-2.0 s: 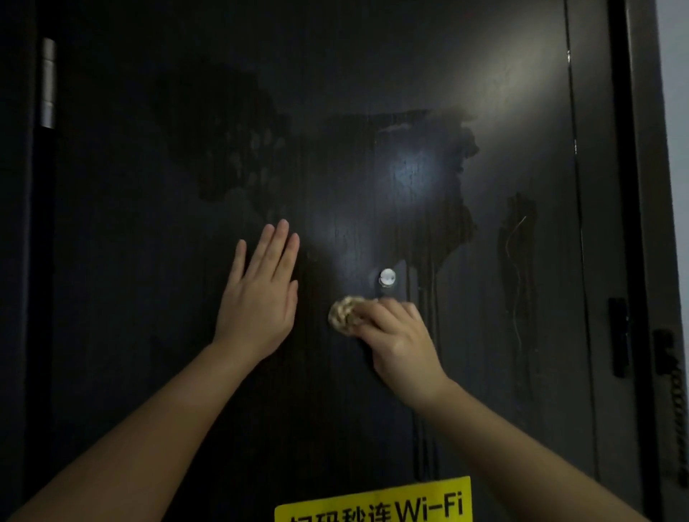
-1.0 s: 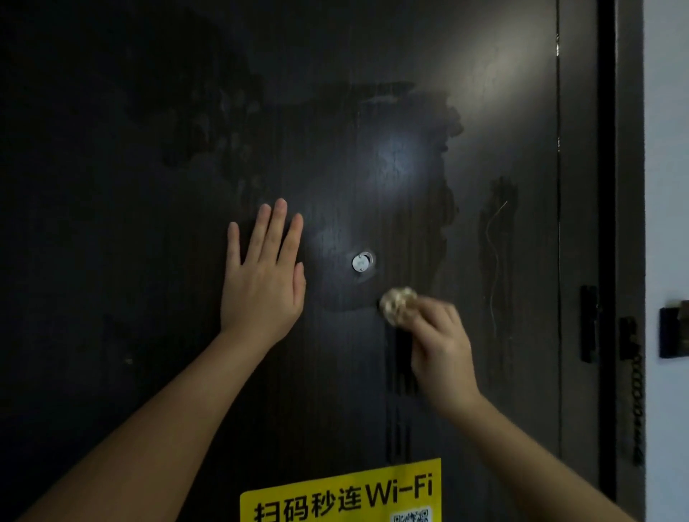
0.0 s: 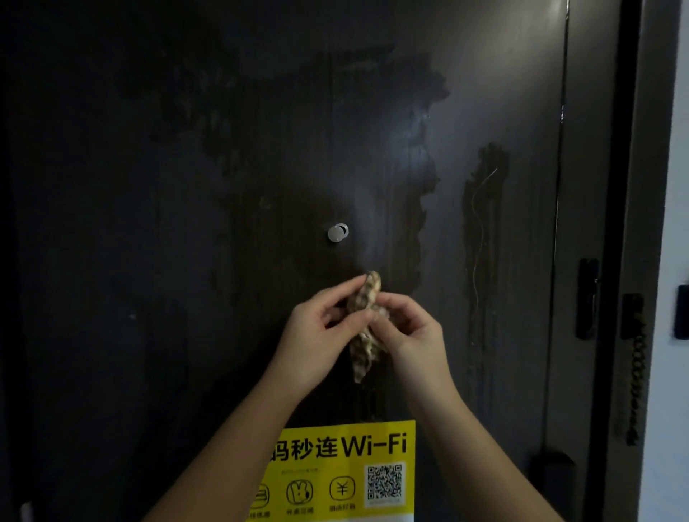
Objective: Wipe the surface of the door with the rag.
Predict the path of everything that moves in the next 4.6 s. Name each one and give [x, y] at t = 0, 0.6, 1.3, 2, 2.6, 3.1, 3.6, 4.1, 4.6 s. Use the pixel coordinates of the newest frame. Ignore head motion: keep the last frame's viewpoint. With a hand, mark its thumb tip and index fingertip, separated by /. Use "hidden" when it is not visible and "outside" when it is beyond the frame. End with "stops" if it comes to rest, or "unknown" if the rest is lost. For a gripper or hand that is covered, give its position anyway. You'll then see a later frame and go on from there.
checkered beige rag: [366, 325] [362, 281] [340, 271] [288, 298] [371, 375] [251, 348] [397, 453] [385, 456] [316, 474]
left hand: [368, 316]/[370, 277] [362, 289]/[360, 284] [333, 282]/[335, 273] [280, 324]/[280, 293] [357, 392]/[372, 371] [244, 370]/[247, 342] [386, 477]/[405, 463] [364, 490]/[389, 477] [283, 520]/[320, 482]
right hand: [367, 315]/[366, 298] [421, 332]/[418, 286] [421, 358]/[421, 311] [413, 362]/[418, 312] [418, 385]/[418, 334] [405, 395]/[409, 341] [421, 404]/[414, 346] [421, 426]/[416, 366] [410, 432]/[414, 372]

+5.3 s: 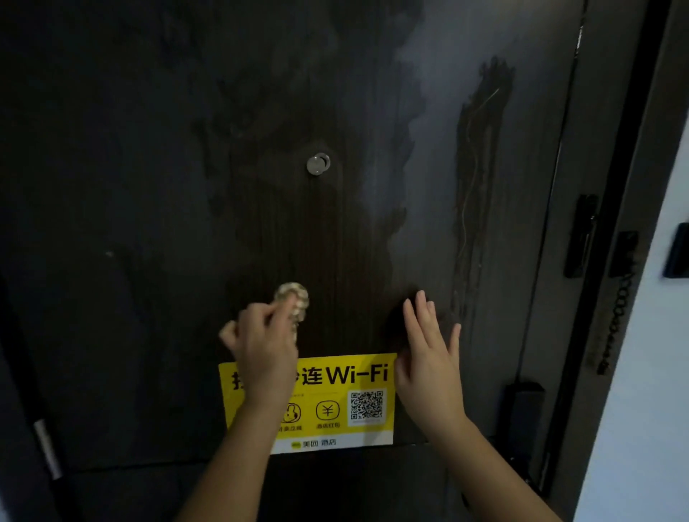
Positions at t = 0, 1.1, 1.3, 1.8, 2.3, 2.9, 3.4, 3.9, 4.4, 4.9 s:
checkered beige rag: [292, 302] [381, 320] [390, 240] [398, 176] outside outside outside [477, 51] [428, 75] [535, 67]
left hand: [292, 332]/[289, 300] [355, 296]/[365, 247] [354, 259]/[361, 209] [357, 171]/[360, 117] [366, 37]/outside [394, 23]/outside [389, 23]/outside [390, 26]/outside [394, 22]/outside [407, 88]/[396, 35]
right hand: [402, 354]/[408, 299] [392, 338]/[380, 316] [403, 263]/[389, 238] [417, 192]/[398, 175] [426, 29]/outside outside outside [501, 62]/[477, 55] [449, 95]/[431, 80] [548, 93]/[526, 69]

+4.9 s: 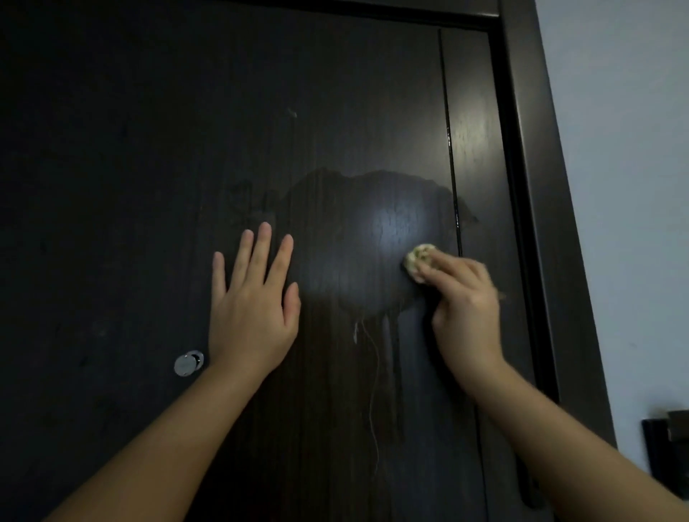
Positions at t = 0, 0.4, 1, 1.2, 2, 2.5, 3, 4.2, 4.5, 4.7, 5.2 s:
checkered beige rag: [421, 263] [373, 338] [326, 343] [338, 294] [419, 323] [424, 394] [430, 334] [421, 462] outside [369, 460] outside
left hand: [292, 283]/[282, 238] [290, 285]/[282, 240] [276, 315]/[276, 266] [274, 314]/[276, 265] [274, 316]/[275, 267] [271, 391]/[275, 333] [272, 392]/[276, 335] [276, 508]/[276, 436] [273, 504]/[273, 436] [271, 502]/[273, 435] outside/[267, 491]
right hand: [439, 286]/[414, 264] [399, 350]/[375, 333] [351, 352]/[328, 342] [356, 312]/[334, 297] [441, 349]/[413, 329] [460, 417]/[425, 394] [456, 367]/[429, 338] [450, 505]/[422, 467] outside [383, 514]/[365, 467] outside

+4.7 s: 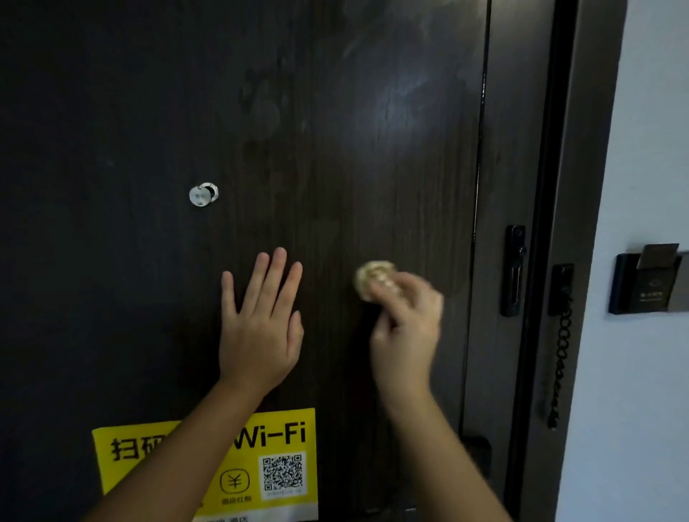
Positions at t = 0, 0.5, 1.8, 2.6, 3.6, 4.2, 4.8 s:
checkered beige rag: [376, 281] [389, 359] [395, 471] [391, 360] [433, 446] [349, 451] [406, 441]
left hand: [294, 309]/[291, 261] [295, 353]/[289, 301] [396, 454]/[400, 413] [382, 381]/[388, 358] [425, 453]/[432, 439] [346, 488]/[351, 454] [401, 461]/[406, 449]
right hand: [386, 318]/[372, 285] [404, 388]/[388, 357] [400, 462]/[396, 424] [466, 424]/[484, 365] [472, 449]/[483, 385] [455, 453]/[466, 394] [465, 467]/[470, 403]

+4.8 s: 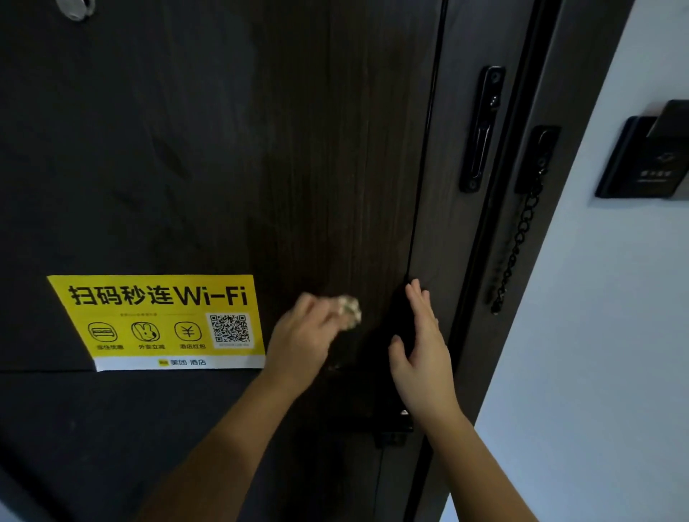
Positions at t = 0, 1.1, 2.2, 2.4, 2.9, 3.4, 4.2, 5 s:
checkered beige rag: [344, 312] [344, 328] [291, 368] [353, 359] [318, 382] [308, 496] [342, 418] [327, 407]
left hand: [335, 327]/[345, 319] [312, 346]/[340, 330] [252, 381]/[284, 365] [333, 365]/[348, 361] [295, 387]/[314, 381] [309, 487]/[310, 465] [291, 438]/[285, 406] [265, 440]/[253, 411]
right hand: [394, 337]/[409, 282] [394, 359]/[406, 304] [387, 367]/[399, 311] [389, 371]/[400, 312] [408, 443]/[420, 390] [313, 511]/[316, 476] [323, 436]/[336, 410] [308, 428]/[321, 399]

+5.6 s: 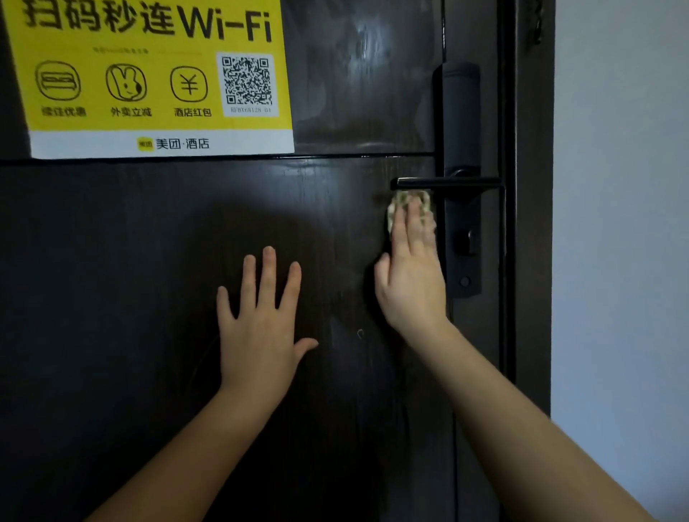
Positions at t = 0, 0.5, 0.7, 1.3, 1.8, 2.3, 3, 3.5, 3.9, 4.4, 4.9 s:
checkered beige rag: [410, 215] [340, 264] [374, 202] [410, 273] [397, 294] [368, 284] [391, 356] [376, 324] [399, 392] [409, 318] [422, 319]
left hand: [319, 338]/[293, 260] [297, 356]/[274, 266] [303, 346]/[259, 261] [298, 336]/[261, 260] [410, 337]/[401, 302] [346, 295]/[349, 295] [383, 364]/[385, 355] [367, 340]/[368, 330] [399, 399]/[397, 391] [395, 333]/[402, 322] [406, 332]/[415, 320]
right hand: [386, 255]/[403, 210] [345, 319]/[332, 265] [360, 251]/[365, 199] [401, 322]/[403, 274] [423, 274]/[396, 271] [404, 293]/[379, 277] [410, 398]/[425, 346] [425, 407]/[427, 350] [428, 415]/[433, 356] [441, 411]/[448, 356] [448, 412]/[450, 357]

